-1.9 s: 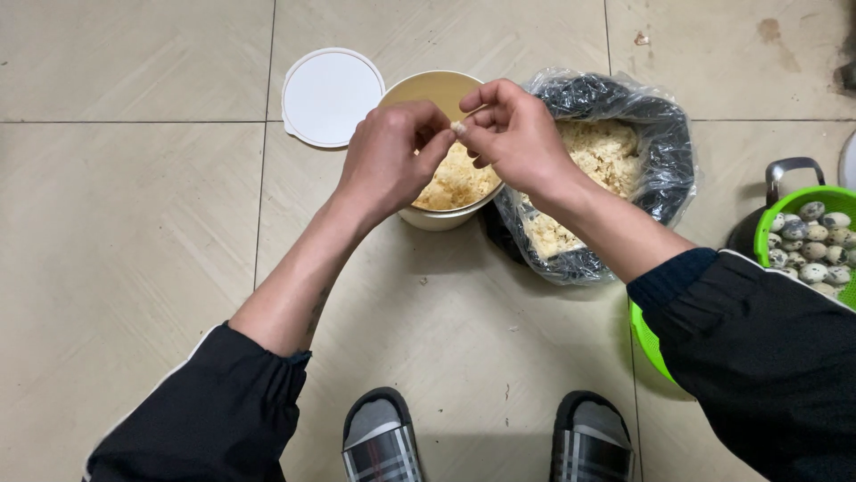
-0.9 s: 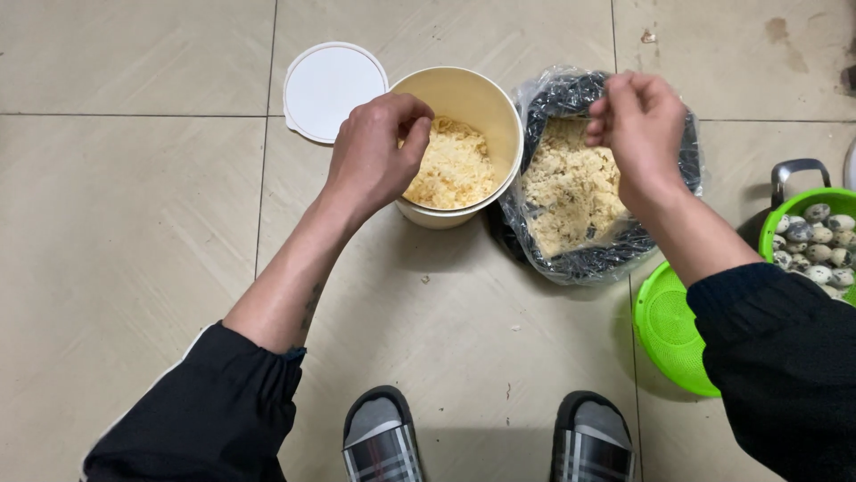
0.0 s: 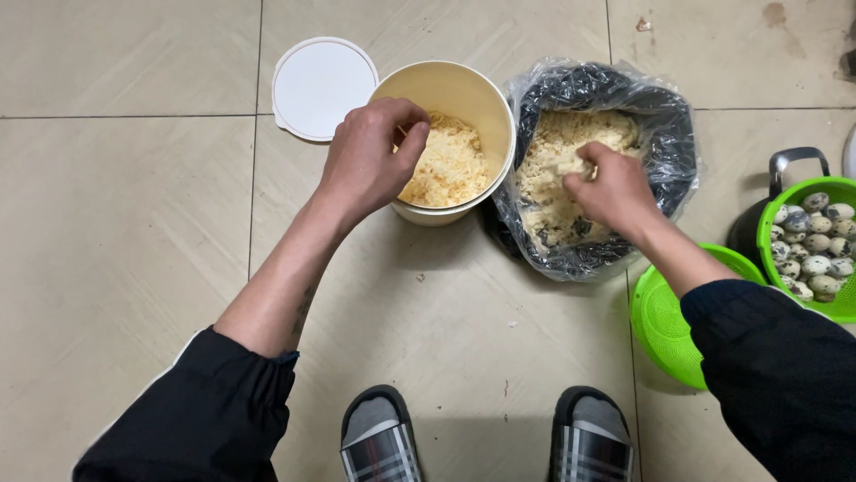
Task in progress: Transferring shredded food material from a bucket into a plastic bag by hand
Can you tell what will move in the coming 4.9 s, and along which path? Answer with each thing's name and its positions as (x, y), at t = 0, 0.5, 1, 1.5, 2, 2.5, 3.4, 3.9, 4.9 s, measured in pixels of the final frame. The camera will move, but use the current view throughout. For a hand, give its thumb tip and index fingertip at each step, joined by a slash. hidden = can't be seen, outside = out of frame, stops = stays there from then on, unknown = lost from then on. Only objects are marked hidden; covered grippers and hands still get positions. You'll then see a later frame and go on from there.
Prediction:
clump of pale shredded food: (572, 166) (583, 142) (586, 156) (563, 99) (477, 121) (483, 125) (503, 124) (482, 122) (488, 132)
left hand: (420, 129)/(430, 124) (424, 129)/(432, 123) (425, 129)/(434, 123) (445, 114)/(450, 95) (439, 101)/(446, 100) (444, 123)/(447, 107) (417, 110)/(417, 120) (452, 131)/(442, 140) (411, 82)/(402, 116)
right hand: (562, 189)/(569, 167) (581, 157)/(590, 138) (601, 148)/(578, 140) (562, 88)/(546, 82) (469, 118)/(462, 115) (458, 130)/(458, 128) (493, 109)/(486, 115) (453, 127)/(456, 121) (459, 130)/(463, 140)

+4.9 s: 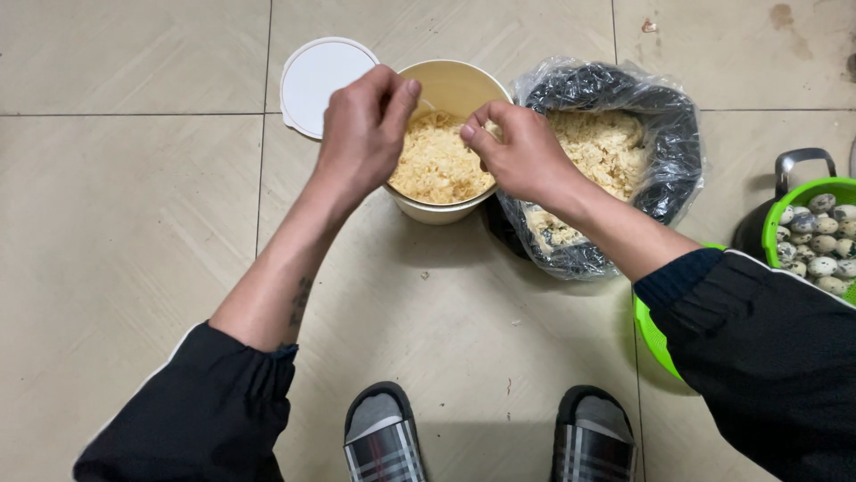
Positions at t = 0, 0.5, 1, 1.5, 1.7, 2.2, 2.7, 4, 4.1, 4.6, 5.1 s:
clump of pale shredded food: (491, 131) (477, 123) (471, 123) (478, 116) (473, 124) (489, 124) (484, 124) (491, 129) (491, 128) (488, 131) (480, 130)
left hand: (416, 81)/(406, 115) (449, 120)/(442, 133) (455, 128)/(446, 101) (423, 122)/(434, 117) (448, 128)/(449, 121) (410, 99)/(411, 114) (423, 104)/(420, 118) (426, 103)/(427, 118) (422, 104)/(415, 124) (442, 130)/(439, 138) (447, 126)/(441, 137)
right hand: (462, 129)/(466, 140) (460, 129)/(462, 116) (469, 125)/(456, 97) (477, 114)/(466, 106) (455, 122)/(453, 115) (480, 121)/(478, 113) (472, 121)/(470, 121) (472, 132)/(466, 119) (478, 125)/(471, 116) (458, 131)/(454, 128) (460, 133)/(457, 128)

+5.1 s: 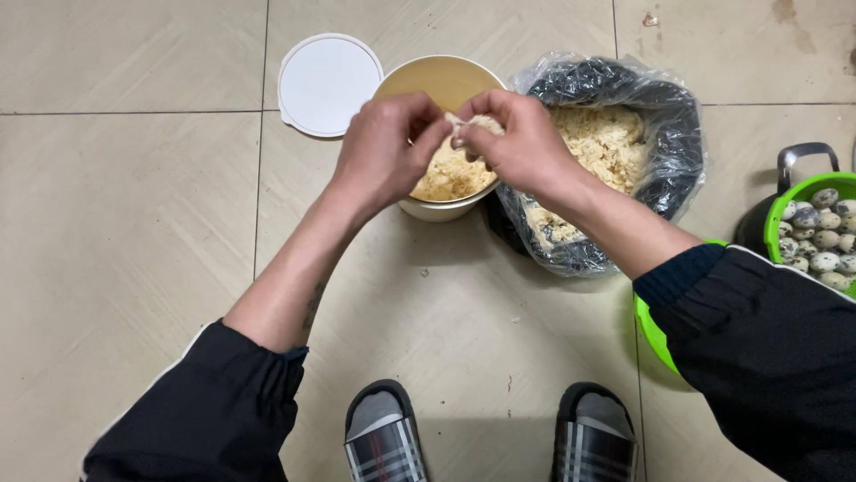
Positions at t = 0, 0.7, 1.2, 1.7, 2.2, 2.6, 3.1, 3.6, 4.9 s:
left hand: (446, 122)/(440, 133) (441, 105)/(433, 119) (444, 118)/(446, 122) (448, 117)/(447, 126) (451, 125)/(450, 124) (425, 96)/(425, 111) (436, 112)/(442, 110) (427, 98)/(424, 111) (437, 112)/(433, 124)
right hand: (459, 129)/(456, 124) (464, 121)/(463, 121) (465, 130)/(455, 116) (461, 107)/(460, 116) (458, 123)/(462, 104) (486, 123)/(469, 108) (447, 131)/(449, 102) (467, 122)/(470, 117) (461, 121)/(460, 124)

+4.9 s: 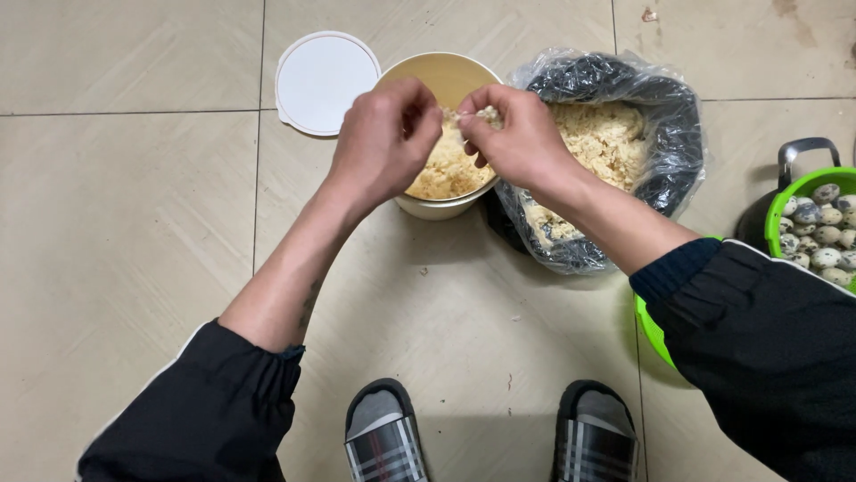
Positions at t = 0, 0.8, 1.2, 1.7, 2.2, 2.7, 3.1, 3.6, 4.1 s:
clump of pale shredded food: (479, 119) (476, 114) (467, 107) (459, 119) (465, 122) (474, 124) (461, 131) (477, 126) (476, 133)
left hand: (435, 110)/(431, 121) (428, 103)/(423, 111) (455, 129)/(462, 98) (442, 123)/(448, 99) (433, 119)/(444, 113) (442, 117)/(446, 115) (434, 106)/(434, 117) (450, 127)/(435, 135) (440, 126)/(438, 131)
right hand: (460, 118)/(458, 121) (476, 111)/(472, 107) (460, 115)/(461, 102) (457, 128)/(447, 101) (458, 127)/(443, 104) (457, 123)/(457, 123) (465, 128)/(449, 124) (449, 127)/(452, 124) (458, 126)/(460, 129)

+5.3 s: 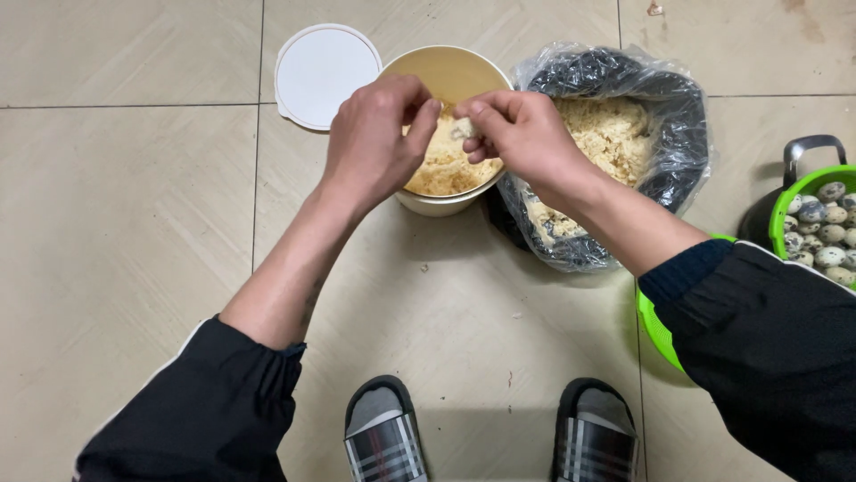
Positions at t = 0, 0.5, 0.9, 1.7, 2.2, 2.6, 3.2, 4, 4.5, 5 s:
clump of pale shredded food: (467, 129) (480, 119) (478, 130) hidden hidden hidden hidden (577, 150) (604, 134) (485, 82)
left hand: (432, 104)/(421, 122) (427, 106)/(427, 120) (429, 110)/(429, 115) (418, 96)/(405, 116) (434, 132)/(441, 110) (437, 157)/(445, 141) (417, 122)/(437, 122) (438, 136)/(450, 122) (428, 129)/(441, 110) (469, 113)/(460, 59)
right hand: (473, 106)/(454, 115) (480, 112)/(470, 101) (481, 113)/(465, 104) (485, 104)/(461, 71) (531, 95)/(521, 73) (536, 91)/(527, 71) (590, 159)/(584, 153) (568, 172)/(566, 144) (612, 123)/(610, 113) (482, 105)/(484, 55)

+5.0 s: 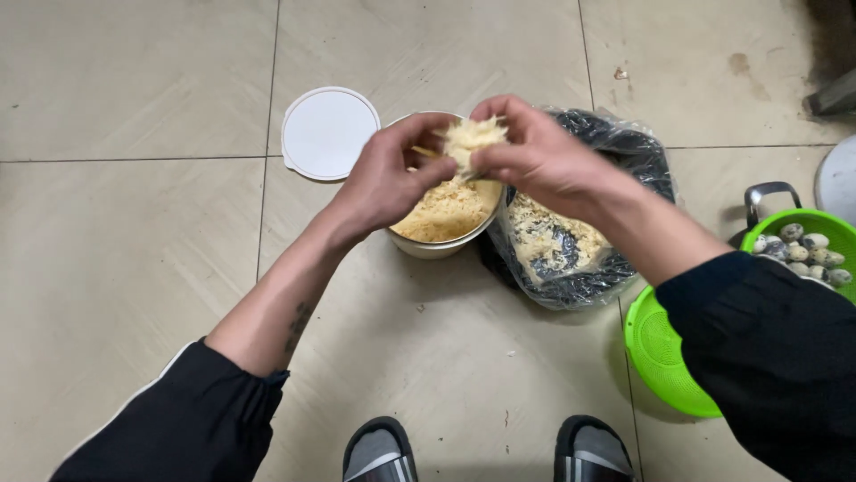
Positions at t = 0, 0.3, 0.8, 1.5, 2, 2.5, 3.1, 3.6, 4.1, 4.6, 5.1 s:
clump of pale shredded food: (471, 142) (468, 149) (464, 150) (459, 160) (465, 160) (477, 159) (464, 170) (468, 163) (465, 167) (463, 167) (458, 165)
left hand: (458, 168)/(449, 122) (420, 142)/(430, 131) (418, 142)/(430, 131) (444, 160)/(441, 143) (420, 149)/(433, 134) (418, 143)/(420, 153) (432, 165)/(427, 169) (438, 170)/(434, 173) (428, 156)/(426, 167) (441, 180)/(441, 141) (425, 150)/(435, 136)
right hand: (469, 163)/(469, 119) (470, 160)/(462, 118) (459, 158)/(454, 122) (449, 170)/(443, 139) (450, 154)/(450, 148) (473, 142)/(470, 147) (441, 164)/(440, 159) (447, 165)/(445, 150) (442, 159)/(441, 157) (474, 163)/(462, 135) (435, 164)/(433, 150)

